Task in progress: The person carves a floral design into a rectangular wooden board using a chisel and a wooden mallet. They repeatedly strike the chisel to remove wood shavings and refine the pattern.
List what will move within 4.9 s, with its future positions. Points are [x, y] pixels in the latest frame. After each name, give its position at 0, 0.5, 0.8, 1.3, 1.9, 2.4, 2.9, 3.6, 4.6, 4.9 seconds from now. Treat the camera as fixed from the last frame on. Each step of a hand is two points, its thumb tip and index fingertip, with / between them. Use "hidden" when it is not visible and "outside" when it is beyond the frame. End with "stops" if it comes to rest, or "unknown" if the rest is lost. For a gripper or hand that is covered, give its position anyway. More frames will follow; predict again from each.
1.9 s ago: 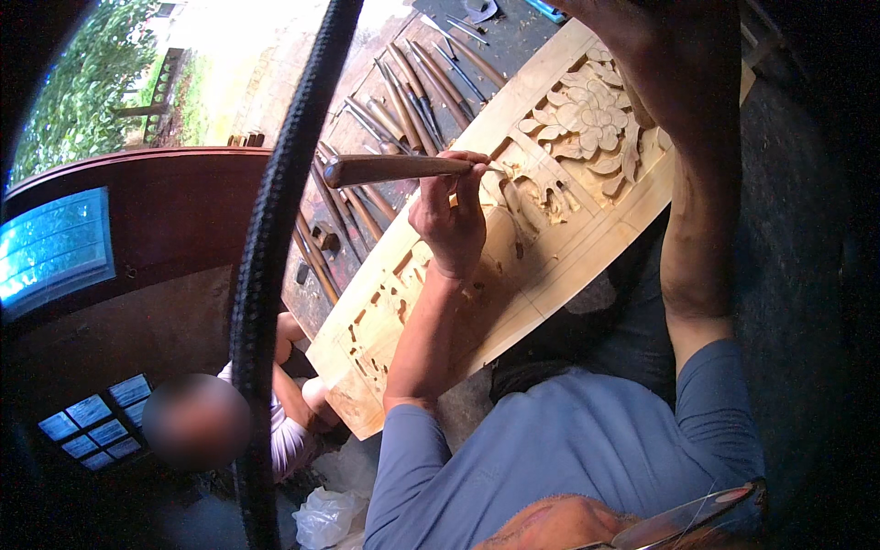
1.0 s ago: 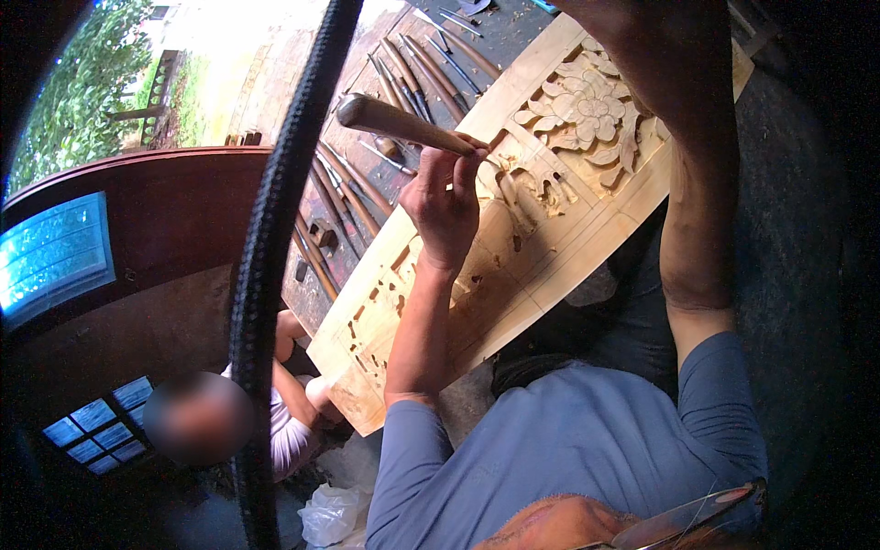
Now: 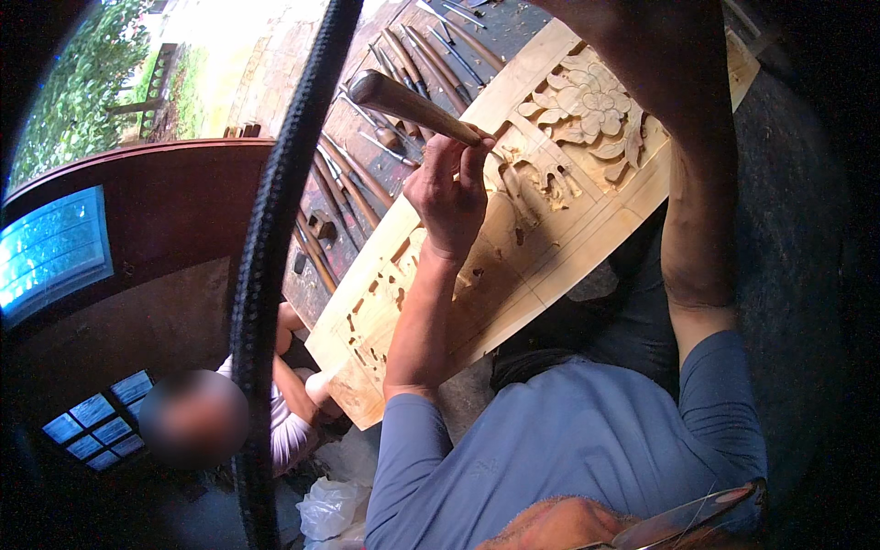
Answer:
wooden mallet: [645, 58] [641, 38] [559, 13] [412, 7] hidden hidden hidden hidden [412, 21] [434, 12]
brown-handled narrow chisel: [426, 113] [439, 93] [454, 88] [437, 106] [396, 155] [409, 146] [425, 136] [407, 129] [450, 98] [456, 100]
left hand: [479, 138]/[471, 134] [482, 131]/[473, 127] [486, 129]/[478, 127] [470, 136]/[461, 133] [461, 146]/[452, 146] [474, 145]/[465, 144] [478, 142]/[472, 140] [472, 140]/[466, 138] [480, 131]/[472, 127] [483, 134]/[473, 120]

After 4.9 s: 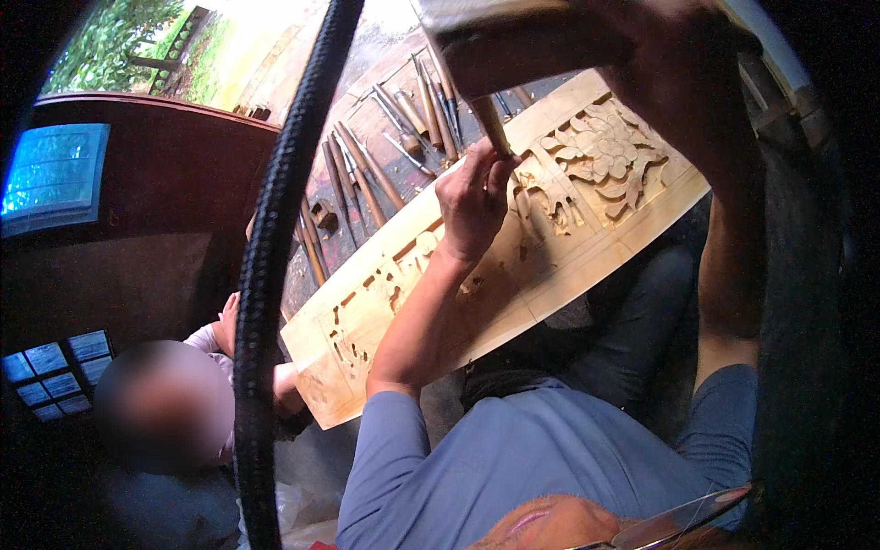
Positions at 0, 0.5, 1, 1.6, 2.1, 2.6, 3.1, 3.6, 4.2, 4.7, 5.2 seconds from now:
wooden mallet: [536, 44] [676, 57] [625, 68] [616, 66] [615, 69] [634, 56] [628, 55] [631, 54] [625, 57] [628, 65] [628, 69]
brown-handled narrow chisel: [490, 121] [400, 136] [327, 203] [383, 162] stops
long reddish-brown gouge: [342, 172] [342, 172] [342, 172] [342, 172] [342, 172] [342, 172] [342, 172] [330, 162] [341, 168] [369, 142] [448, 131]
left hand: [506, 156]/[500, 143] [450, 148]/[443, 139] [334, 173]/[336, 162] [365, 147]/[375, 136] [350, 147]/[358, 134] [341, 184]/[337, 187] [368, 195]/[357, 191] [374, 168]/[365, 170] [358, 167]/[349, 169] [356, 185]/[372, 158] [473, 186]/[468, 174]
right hand: [549, 4]/outside [668, 22]/outside [627, 27]/[608, 28] [613, 29]/[597, 32] [610, 31]/[594, 27] [628, 24]/[611, 25] [623, 26]/[604, 27] [620, 24]/[604, 28] [617, 25]/[598, 25] [621, 24]/[606, 24] [622, 16]/[613, 23]

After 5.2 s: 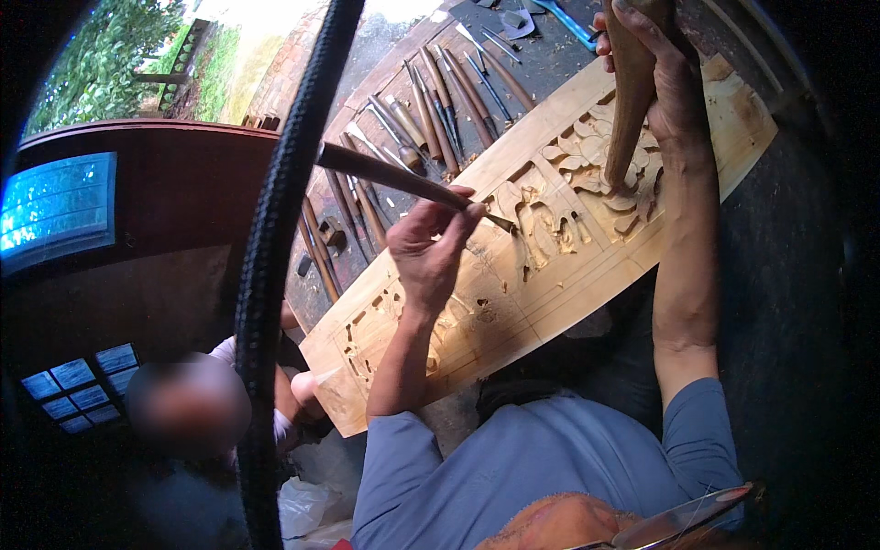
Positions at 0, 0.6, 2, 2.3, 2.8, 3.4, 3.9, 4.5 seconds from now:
wooden mallet: [635, 66] [629, 76] [328, 37] [288, 97] [411, 118] [453, 72] [495, 31] [442, 127]
long reddish-brown gouge: [413, 183] [448, 179] [417, 278] [412, 274] [459, 259] [537, 332] [610, 282] [578, 377]
left hand: [471, 208]/[466, 194] [474, 196]/[470, 189] [502, 196]/[497, 192] [502, 196]/[495, 193] [514, 199]/[511, 196] [477, 199]/[471, 194] [495, 199]/[491, 192] [497, 202]/[501, 198]
right hand: [621, 3]/[614, 11] [621, 4]/[614, 9] [463, 26]/outside [444, 32]/outside [474, 31]/outside [578, 25]/outside [515, 49]/outside [466, 103]/outside

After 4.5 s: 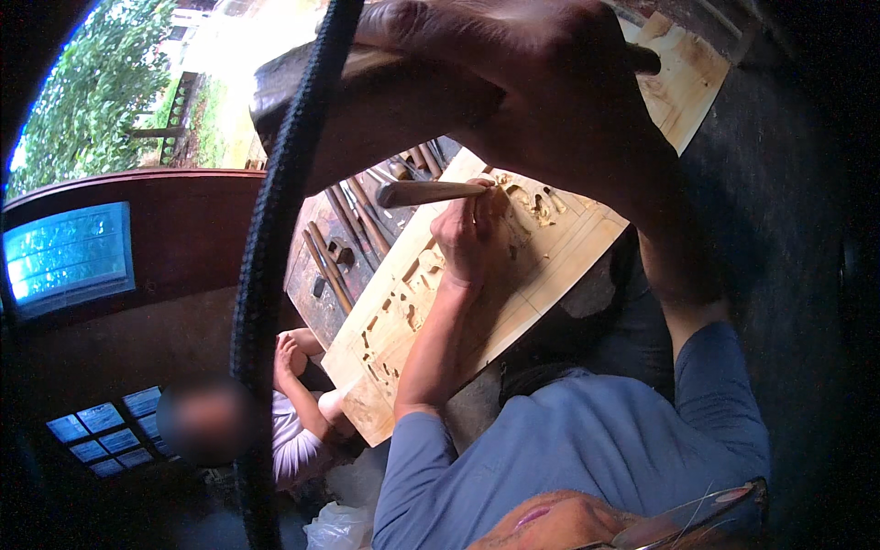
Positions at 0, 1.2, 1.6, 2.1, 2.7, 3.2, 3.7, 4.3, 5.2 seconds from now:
wooden mallet: [378, 110] outside outside [624, 7] [662, 66] [656, 67] [613, 69] [597, 82] [154, 119]
long reddish-brown gouge: [437, 192] [374, 215] [370, 224] [370, 209] [379, 217] [398, 223] [400, 216] [397, 193] [413, 184]
left hand: [481, 191]/[484, 187] [422, 201]/[416, 197] [431, 203]/[424, 198] [432, 202]/[424, 198] [452, 203]/[443, 198] [463, 203]/[450, 198] [467, 202]/[458, 200] [473, 194]/[461, 189] [479, 191]/[465, 194]
right hand: [392, 93]/[346, 25] [573, 14]/outside [586, 6]/outside [591, 8]/outside [641, 2]/outside [637, 1]/outside outside outside [326, 85]/[316, 57]

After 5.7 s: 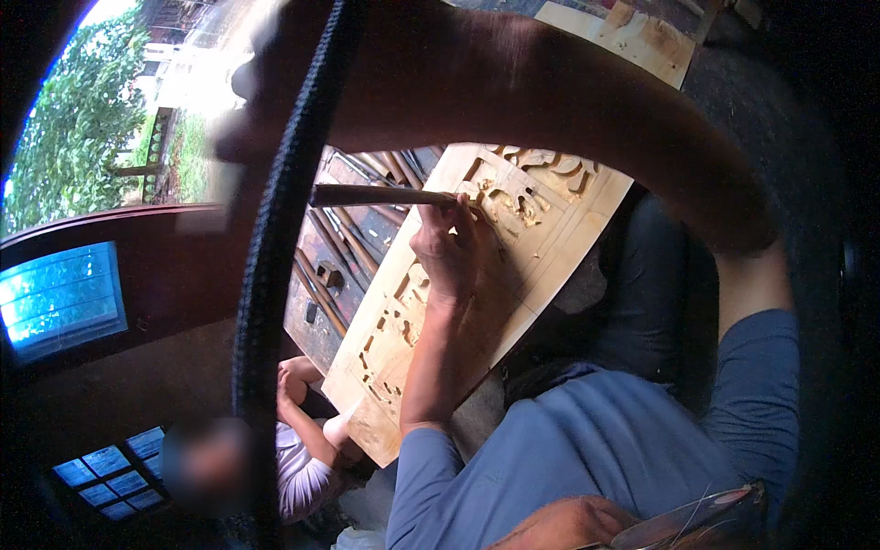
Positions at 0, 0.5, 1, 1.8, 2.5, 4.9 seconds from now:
wooden mallet: [247, 186] [243, 174] [309, 220] [537, 90] [387, 49] hidden
long reddish-brown gouge: [392, 197] [391, 193] [393, 202] [371, 238] [397, 244] [454, 204]
left hand: [460, 196]/[448, 200] [459, 198]/[443, 199] [457, 201]/[443, 202] [439, 206]/[431, 205] [460, 207]/[448, 205] [476, 198]/[458, 193]
right hand: [288, 104]/[268, 87] [320, 105]/[287, 97] [327, 127]/[287, 130] [424, 38]/outside [396, 84]/outside unknown

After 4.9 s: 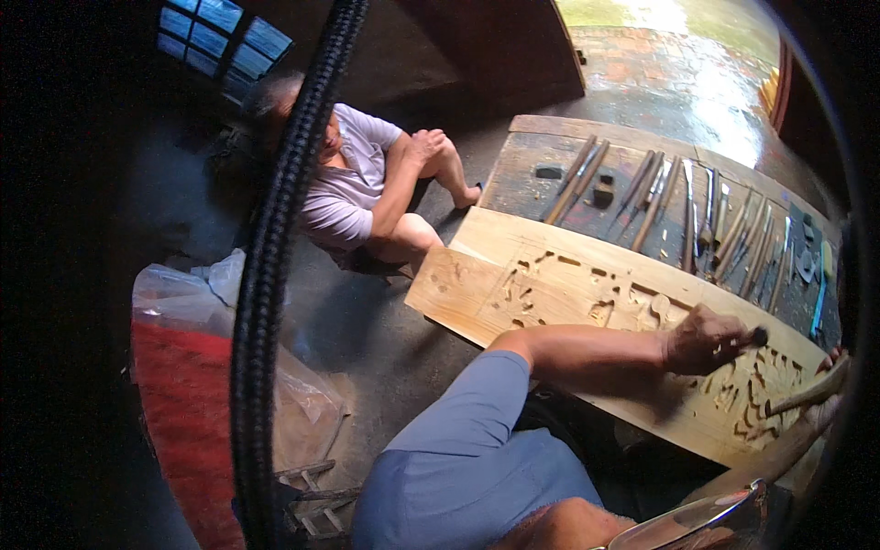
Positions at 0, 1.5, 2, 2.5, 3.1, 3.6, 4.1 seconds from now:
long reddish-brown gouge: [736, 341] [651, 169] [651, 169] [651, 169] [651, 169] hidden hidden
long slim wooden-handled chisel: [665, 197] [665, 197] [665, 197] [665, 197] [665, 197] [667, 193] [729, 222]
left hand: [732, 352]/[736, 336] [664, 183]/[670, 185] [672, 196]/[681, 199] [673, 203]/[680, 207] [673, 207]/[687, 212] [675, 192]/[688, 192] [721, 242]/[729, 219]

